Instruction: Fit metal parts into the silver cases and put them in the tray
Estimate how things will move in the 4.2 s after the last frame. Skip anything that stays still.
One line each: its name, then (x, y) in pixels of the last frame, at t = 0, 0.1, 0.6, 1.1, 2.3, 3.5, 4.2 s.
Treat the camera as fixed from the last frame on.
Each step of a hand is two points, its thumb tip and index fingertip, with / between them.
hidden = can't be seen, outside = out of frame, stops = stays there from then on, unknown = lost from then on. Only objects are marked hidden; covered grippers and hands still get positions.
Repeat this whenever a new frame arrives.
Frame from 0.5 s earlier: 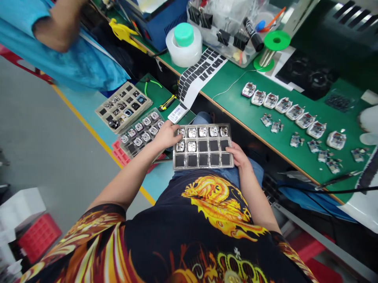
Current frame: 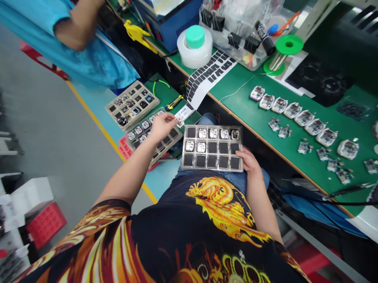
silver watch case: (180, 123) (172, 123) (172, 130) stops
silver watch case: (190, 145) (190, 146) (190, 146) (191, 147) (166, 132) (165, 138) (165, 138)
silver watch case: (201, 146) (202, 147) (202, 147) (202, 147) (201, 147) (157, 142) (157, 144)
left hand: (178, 122)/(176, 121) (171, 123)/(169, 124) (176, 132)/(176, 131) (190, 146)/(192, 146) (170, 132)/(170, 130) (154, 141)/(154, 144) (201, 131)/(201, 131)

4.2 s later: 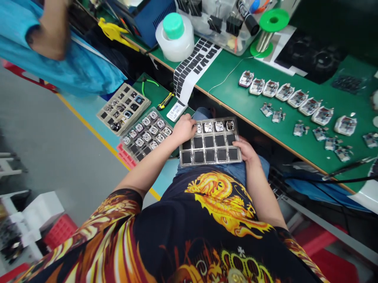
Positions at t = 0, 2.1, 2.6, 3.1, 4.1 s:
silver watch case: (198, 127) (134, 148) stops
silver watch case: (209, 127) (209, 127) (185, 120) (146, 151) (150, 153)
left hand: (196, 126)/(196, 126) (207, 124)/(206, 126) (182, 117)/(184, 118) (143, 150)/(146, 151) (217, 120)/(217, 122)

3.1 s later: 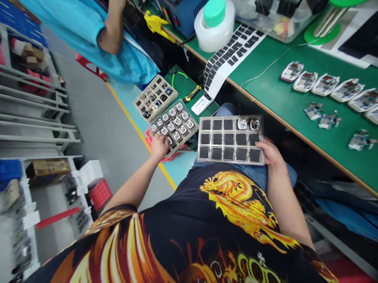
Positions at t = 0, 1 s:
left hand: (167, 139)/(169, 140) (243, 119)/(243, 121)

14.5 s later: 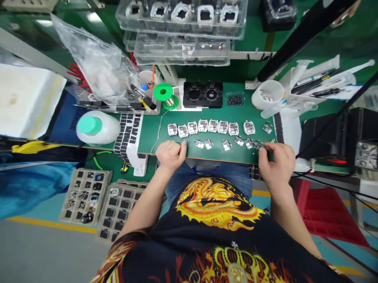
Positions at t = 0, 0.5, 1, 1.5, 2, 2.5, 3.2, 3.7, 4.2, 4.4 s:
silver case with inner module: (172, 129) (172, 129) (172, 129) (171, 129) (168, 132) (177, 149) stops
small glue bottle with blue tip: (270, 111) (270, 111) (279, 109) (268, 117) (235, 139) (200, 158) (196, 156) stops
left hand: (183, 142)/(176, 155) (184, 145)/(177, 157) (185, 143)/(179, 155) (172, 137)/(173, 123) (168, 138)/(171, 124) (175, 155)/(183, 143) stops
right hand: (263, 149)/(263, 145) (274, 131)/(288, 115) (269, 112)/(280, 105) (269, 118)/(272, 106) (232, 142)/(234, 124) (200, 163)/(196, 151) (196, 161)/(192, 151) stops

